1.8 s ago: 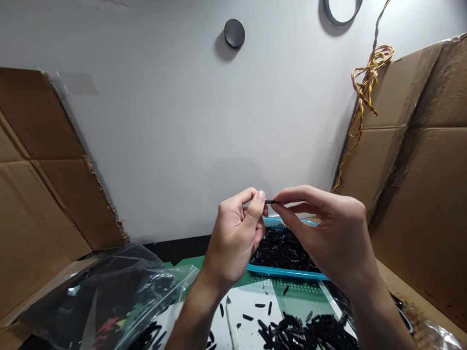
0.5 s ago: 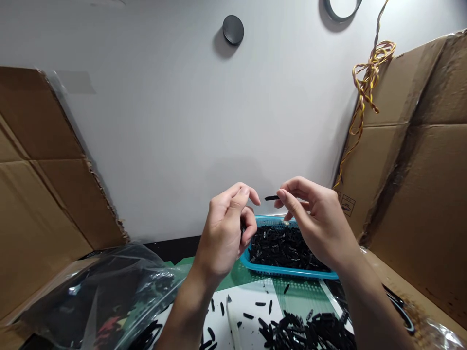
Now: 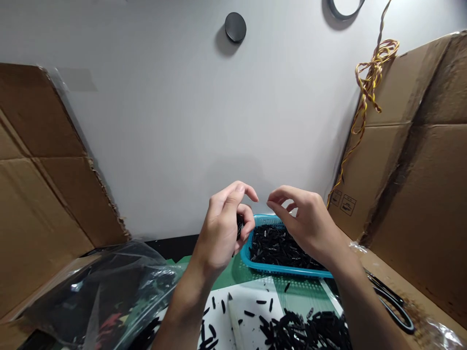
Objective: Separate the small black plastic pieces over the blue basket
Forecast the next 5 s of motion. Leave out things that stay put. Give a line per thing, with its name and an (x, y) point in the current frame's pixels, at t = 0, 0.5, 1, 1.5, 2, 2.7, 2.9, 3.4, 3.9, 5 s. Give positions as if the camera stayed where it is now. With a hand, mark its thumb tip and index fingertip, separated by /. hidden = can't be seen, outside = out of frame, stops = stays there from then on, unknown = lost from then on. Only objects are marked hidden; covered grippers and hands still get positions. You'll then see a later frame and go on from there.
left hand: (247, 183)/(256, 199) (249, 183)/(254, 201) (250, 186)/(255, 205) (260, 187)/(263, 210) (279, 194)/(276, 215) (256, 185)/(262, 203) (250, 181)/(258, 192) (268, 193)/(275, 202) (252, 176)/(254, 179) (270, 191)/(268, 212)
right hand: (272, 202)/(268, 210) (271, 234)/(271, 233) unknown

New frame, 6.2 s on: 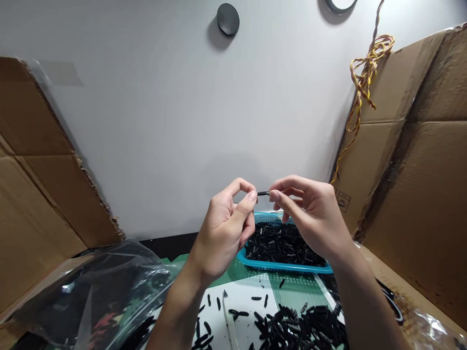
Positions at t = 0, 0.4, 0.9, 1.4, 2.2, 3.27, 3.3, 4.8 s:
small black plastic piece: (263, 193) (264, 194) (265, 205) hidden hidden hidden hidden hidden
small black plastic piece: hidden hidden hidden hidden hidden (260, 215) (260, 215) (264, 206)
left hand: (260, 190)/(257, 203) (262, 191)/(258, 206) (268, 198)/(257, 223) (245, 190)/(248, 206) (238, 189)/(243, 208) (265, 208)/(249, 229) (264, 207)/(249, 229) (264, 198)/(257, 220)
right hand: (269, 194)/(264, 198) (269, 196)/(265, 199) (268, 201)/(268, 209) (270, 285)/(267, 294) (251, 287)/(247, 296) (261, 218)/(264, 231) (261, 216)/(264, 230) (266, 203)/(275, 228)

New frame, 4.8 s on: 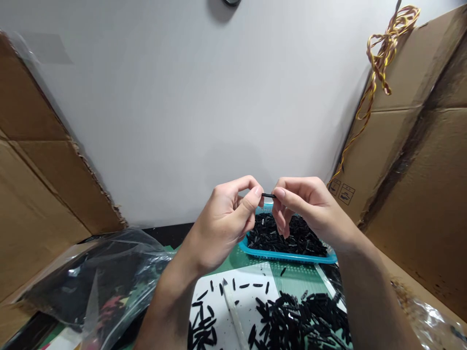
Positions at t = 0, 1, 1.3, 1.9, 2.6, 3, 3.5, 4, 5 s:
small black plastic piece: (268, 195) (258, 195) (257, 198) (257, 199) (259, 194) (258, 191) (258, 194) (262, 195) (257, 183)
left hand: (269, 187)/(261, 210) (266, 185)/(255, 206) (269, 187)/(253, 206) (263, 184)/(253, 207) (262, 182)/(256, 207) (262, 174)/(256, 199) (263, 179)/(256, 204) (263, 185)/(257, 208) (257, 170)/(254, 193)
right hand: (270, 192)/(279, 218) (255, 204)/(259, 232) (257, 204)/(266, 237) (254, 200)/(263, 225) (251, 197)/(250, 214) (253, 195)/(256, 212) (255, 199)/(258, 219) (256, 200)/(265, 225) (261, 197)/(263, 204)

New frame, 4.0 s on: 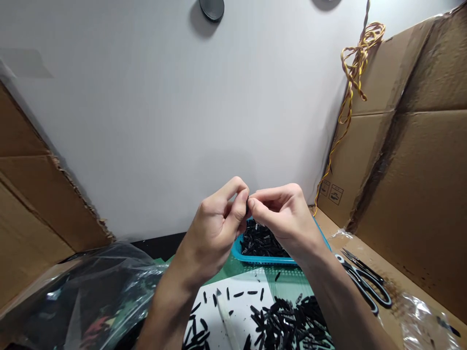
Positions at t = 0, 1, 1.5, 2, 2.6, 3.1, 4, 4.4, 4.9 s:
small black plastic piece: (247, 203) (241, 192) (244, 193) (237, 193) (239, 195) (242, 199) (246, 202) (247, 206) (249, 203)
left hand: (248, 193)/(243, 217) (241, 180)/(239, 201) (243, 186)/(246, 194) (238, 182)/(240, 198) (240, 181)/(242, 203) (247, 189)/(242, 210) (248, 190)/(246, 213) (258, 194)/(246, 217) (255, 189)/(248, 212)
right hand: (242, 208)/(251, 233) (245, 205)/(247, 212) (248, 203)/(246, 210) (255, 197)/(253, 199) (247, 201)/(240, 203) (242, 213)/(233, 215) (243, 214)/(233, 216) (246, 214)/(249, 235) (252, 210)/(252, 229)

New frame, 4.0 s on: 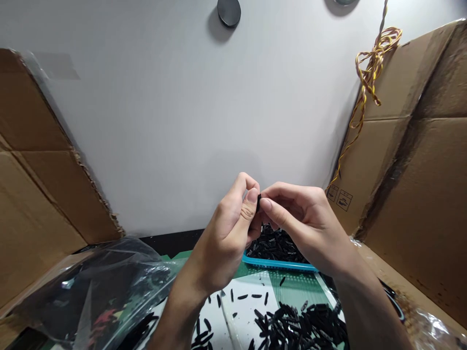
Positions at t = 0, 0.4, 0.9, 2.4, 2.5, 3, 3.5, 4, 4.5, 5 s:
small black plastic piece: (258, 202) (259, 206) (261, 203) (266, 206) (264, 206) (267, 202) (260, 204) (262, 214) (277, 208) (278, 195)
handful of black plastic pieces: hidden hidden hidden hidden hidden hidden (248, 230) (249, 236) (263, 233) hidden
left hand: (261, 190)/(258, 213) (271, 194)/(258, 217) (267, 189)/(259, 212) (266, 197)/(262, 213) (268, 197)/(262, 212) (272, 189)/(267, 213) (266, 187)/(262, 215) (270, 195)/(265, 220) (276, 188)/(273, 222) (275, 201)/(276, 209)
right hand: (255, 213)/(245, 216) (257, 214)/(260, 235) (263, 210)/(263, 229) (266, 209)/(281, 230) (266, 207)/(282, 228) (265, 204)/(270, 222) (265, 208)/(265, 203) (267, 212)/(263, 211) (276, 207)/(283, 208) (282, 195)/(284, 195)

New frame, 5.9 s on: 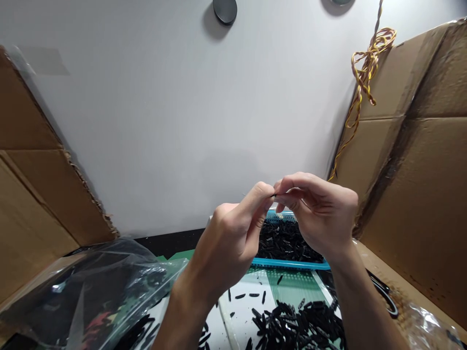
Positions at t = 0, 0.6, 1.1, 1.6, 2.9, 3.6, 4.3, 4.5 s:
small black plastic piece: (274, 195) (269, 194) (259, 188) (269, 192) (264, 194) (264, 191) (264, 193) (265, 195)
left hand: (263, 208)/(277, 211) (254, 206)/(271, 205) (248, 198)/(258, 199) (258, 205)/(274, 202) (251, 205)/(264, 205) (255, 204)/(266, 200) stops

